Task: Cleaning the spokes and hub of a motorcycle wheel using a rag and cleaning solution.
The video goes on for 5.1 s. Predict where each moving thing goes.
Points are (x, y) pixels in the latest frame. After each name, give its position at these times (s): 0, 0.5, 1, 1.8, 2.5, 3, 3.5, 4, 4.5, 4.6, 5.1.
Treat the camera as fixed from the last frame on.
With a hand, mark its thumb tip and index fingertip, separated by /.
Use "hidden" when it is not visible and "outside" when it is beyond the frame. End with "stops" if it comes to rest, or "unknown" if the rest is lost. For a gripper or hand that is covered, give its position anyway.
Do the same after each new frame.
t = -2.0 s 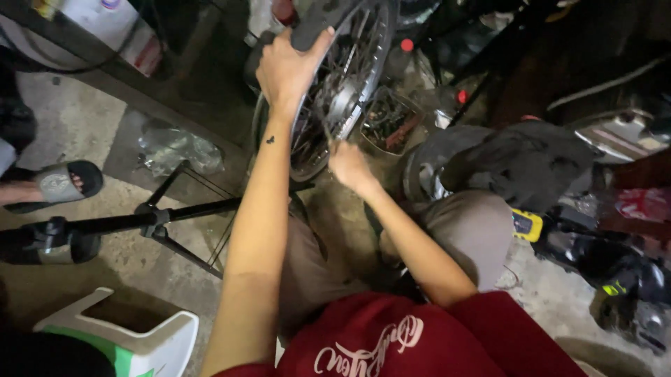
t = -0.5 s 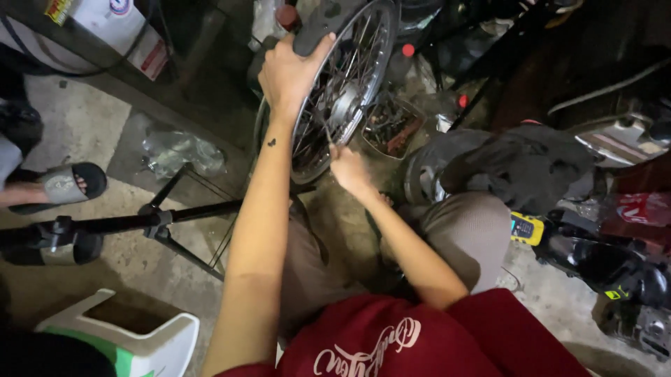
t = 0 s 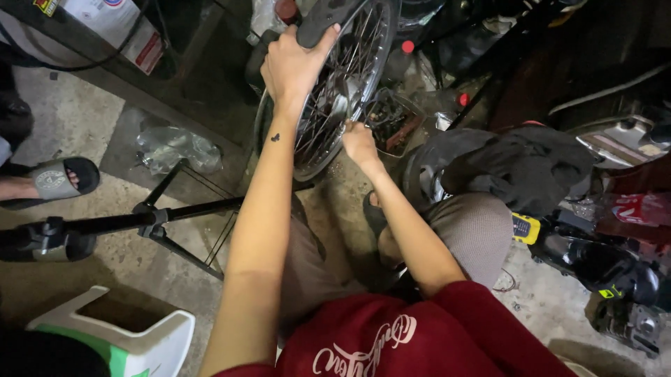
thin long-handled cleaning brush: (348, 113) (344, 119) (341, 122) (342, 121) (354, 115) (350, 115) (348, 116) (334, 131) (334, 134) (327, 131) (325, 138)
right hand: (349, 125)/(349, 136) (348, 128)/(346, 143) (346, 131)/(344, 149) (346, 128)/(344, 145) (355, 122)/(353, 133) (354, 125)/(352, 137) (351, 123)/(344, 143) (337, 143)/(340, 159) (339, 145)/(340, 163) (336, 150)/(336, 167) (332, 158)/(330, 170)

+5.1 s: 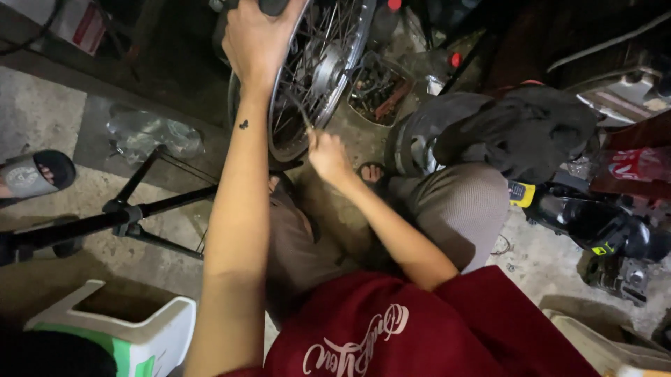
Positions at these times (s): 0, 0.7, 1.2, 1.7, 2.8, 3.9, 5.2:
thin long-handled cleaning brush: (304, 115) (292, 134) (289, 134) (301, 121) (329, 100) (331, 90) (340, 101)
right hand: (313, 136)/(312, 149) (306, 148)/(303, 155) (301, 148)/(302, 158) (311, 134)/(313, 149) (328, 100)/(325, 109) (341, 87)/(330, 101) (346, 99)/(337, 113)

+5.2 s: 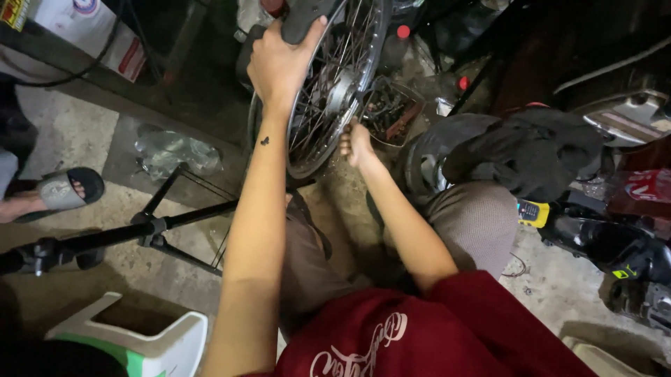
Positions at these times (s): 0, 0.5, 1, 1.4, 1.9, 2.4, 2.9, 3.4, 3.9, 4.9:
thin long-handled cleaning brush: (351, 119) (344, 116) (353, 114) (356, 111) (354, 106) (353, 110) (352, 118) (350, 125) (349, 121) (350, 118)

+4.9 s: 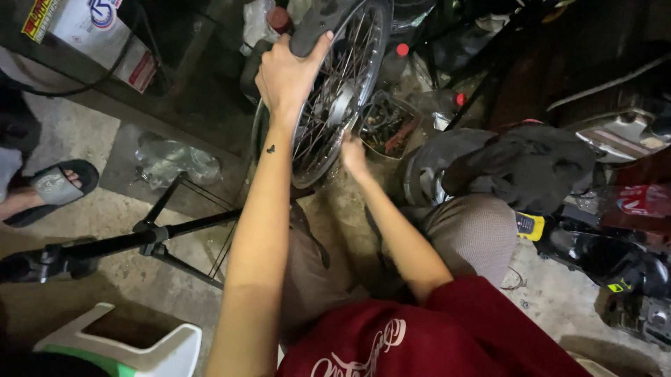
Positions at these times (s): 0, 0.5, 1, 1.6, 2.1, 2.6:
thin long-handled cleaning brush: (349, 130) (358, 125) (362, 99) (335, 45) (340, 47) (338, 58)
spoked motorcycle wheel: (328, 92) (328, 91) (330, 93) (330, 92) (335, 98) (336, 104)
left hand: (328, 37)/(299, 56) (329, 38)/(300, 58) (327, 39)/(295, 47) (297, 28)/(277, 28) unknown
right hand: (348, 129)/(346, 144) (356, 126)/(352, 142) (365, 89)/(353, 109) (318, 59)/(332, 81) (323, 66)/(336, 85) (321, 75)/(331, 90)

